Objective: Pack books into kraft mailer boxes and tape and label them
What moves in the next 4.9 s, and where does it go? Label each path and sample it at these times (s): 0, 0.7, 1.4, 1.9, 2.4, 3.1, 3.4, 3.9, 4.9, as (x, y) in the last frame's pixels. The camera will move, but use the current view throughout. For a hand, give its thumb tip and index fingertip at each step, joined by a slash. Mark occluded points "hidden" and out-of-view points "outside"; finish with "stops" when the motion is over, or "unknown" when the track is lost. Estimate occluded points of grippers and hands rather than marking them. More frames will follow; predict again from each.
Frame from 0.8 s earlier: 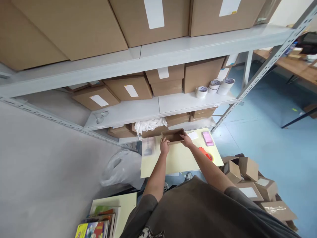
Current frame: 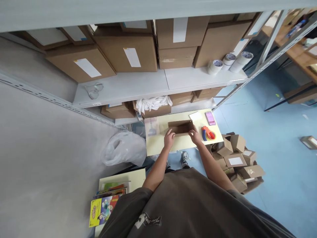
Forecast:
plastic-wrapped book: (152, 126) (152, 126) (151, 127) (151, 128) (148, 129) (181, 119) (183, 118) (180, 123) (179, 124)
left hand: (174, 135)/(177, 134) (168, 135)/(163, 128) (150, 132)/(146, 127) (147, 135)/(147, 133) (144, 137)/(141, 134) (176, 127)/(172, 122) (174, 133)/(171, 127) (172, 135)/(170, 129) (174, 132)/(167, 123)
right hand: (189, 133)/(188, 133) (180, 132)/(179, 124) (156, 133)/(156, 125) (154, 135)/(154, 129) unknown

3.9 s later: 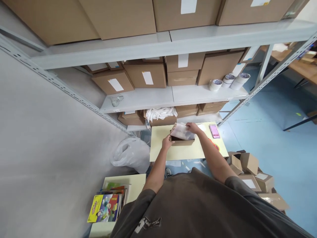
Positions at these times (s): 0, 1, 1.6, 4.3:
small kraft mailer box: (182, 141) (183, 135) (182, 135) (185, 141)
orange and blue tape dispenser: (215, 146) (215, 146) (215, 146) (209, 143)
right hand: (188, 130)/(186, 129) (193, 137)/(192, 130) (192, 138)/(189, 132) (209, 143)/(210, 142)

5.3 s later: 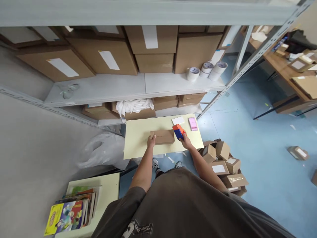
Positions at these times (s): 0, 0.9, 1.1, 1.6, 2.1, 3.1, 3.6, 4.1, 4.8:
orange and blue tape dispenser: (179, 132) (166, 139) (168, 140) (175, 143) (176, 141) (166, 133) (162, 132) (164, 135) (157, 136)
left hand: (155, 135)/(154, 136) (157, 133)/(158, 134) (162, 134)/(164, 136) (169, 135)/(168, 137) (168, 133)/(168, 135) (154, 140)/(149, 132) (156, 139)/(151, 132) (154, 139)/(151, 133) (146, 136)/(147, 136)
right hand: (179, 139)/(179, 135) (168, 138)/(171, 138) (171, 141)/(174, 139) (178, 143)/(178, 141) (177, 137)/(180, 139) (166, 130)/(173, 132) (162, 129)/(170, 131) (165, 133)/(171, 135) (157, 135)/(165, 134)

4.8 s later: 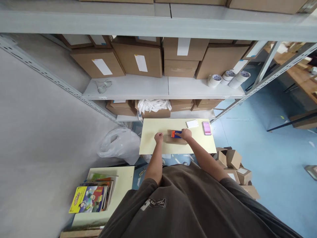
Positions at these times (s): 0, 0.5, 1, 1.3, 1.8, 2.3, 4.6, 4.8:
small kraft mailer box: (175, 138) (177, 138) (179, 137) (182, 137) (180, 136) (164, 136) (188, 140) (189, 140)
orange and blue tape dispenser: (177, 134) (178, 134) (178, 134) (194, 137) (202, 138) (167, 132) (202, 140) (214, 144)
left hand: (162, 133)/(163, 134) (168, 134)/(166, 135) (170, 133)/(171, 134) (172, 133)/(172, 134) (170, 133)/(171, 135) (156, 129)/(158, 130) (178, 135)/(177, 134) (178, 134)/(177, 134)
right hand: (175, 133)/(182, 134) (176, 133)/(183, 134) (176, 134)/(182, 134) (192, 137)/(199, 137) (200, 137)/(206, 138) (165, 132)/(172, 131) (200, 139)/(207, 140) (212, 143)/(219, 144)

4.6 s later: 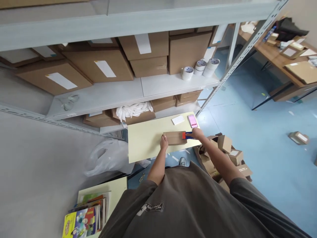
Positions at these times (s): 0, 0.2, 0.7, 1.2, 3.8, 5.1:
small kraft mailer box: (174, 138) (174, 138) (164, 137) (159, 140) (160, 129) (160, 129)
orange and blue tape dispenser: (188, 136) (199, 136) (174, 134) (160, 137) (189, 133) (189, 133)
left hand: (165, 135)/(164, 135) (165, 135)/(164, 135) (157, 136)/(154, 134) (151, 136)/(151, 134) (157, 140)/(154, 133) (174, 121)/(173, 120)
right hand: (186, 135)/(193, 134) (198, 136)/(205, 136) (172, 133)/(180, 133) (157, 137)/(164, 133) (166, 141)/(166, 133) (176, 126)/(174, 121)

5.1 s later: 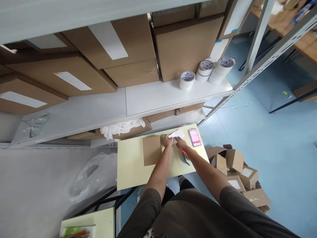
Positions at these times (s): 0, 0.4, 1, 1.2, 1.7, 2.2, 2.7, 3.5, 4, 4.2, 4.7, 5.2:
single white shipping label: (175, 134) (176, 138) (178, 142) (178, 142) (178, 142) (178, 141) (182, 138) (150, 151) (152, 152) (152, 151) (162, 159) (162, 162)
folded strip of white labels: (179, 133) (181, 134) (192, 138) (193, 138) (193, 137) (192, 136) (187, 142) (179, 152) stops
left hand: (172, 137)/(171, 135) (177, 141)/(175, 139) (178, 143)/(177, 142) (178, 141)/(178, 141) (179, 141)/(177, 141) (176, 139)/(176, 139) (174, 131)/(173, 132) (153, 159)/(153, 154) (154, 160)/(154, 155) (154, 159)/(152, 153) (156, 161)/(159, 158) (160, 166)/(163, 165)
right hand: (174, 146)/(172, 137) (180, 138)/(181, 136) (191, 139)/(193, 138) (192, 137)/(193, 137) (190, 137)/(192, 136) (189, 137)/(189, 137) (184, 141)/(184, 138) (165, 158)/(165, 159) (166, 160)/(167, 161) (165, 162)/(167, 162) (162, 167)/(163, 166) (161, 164)/(164, 164)

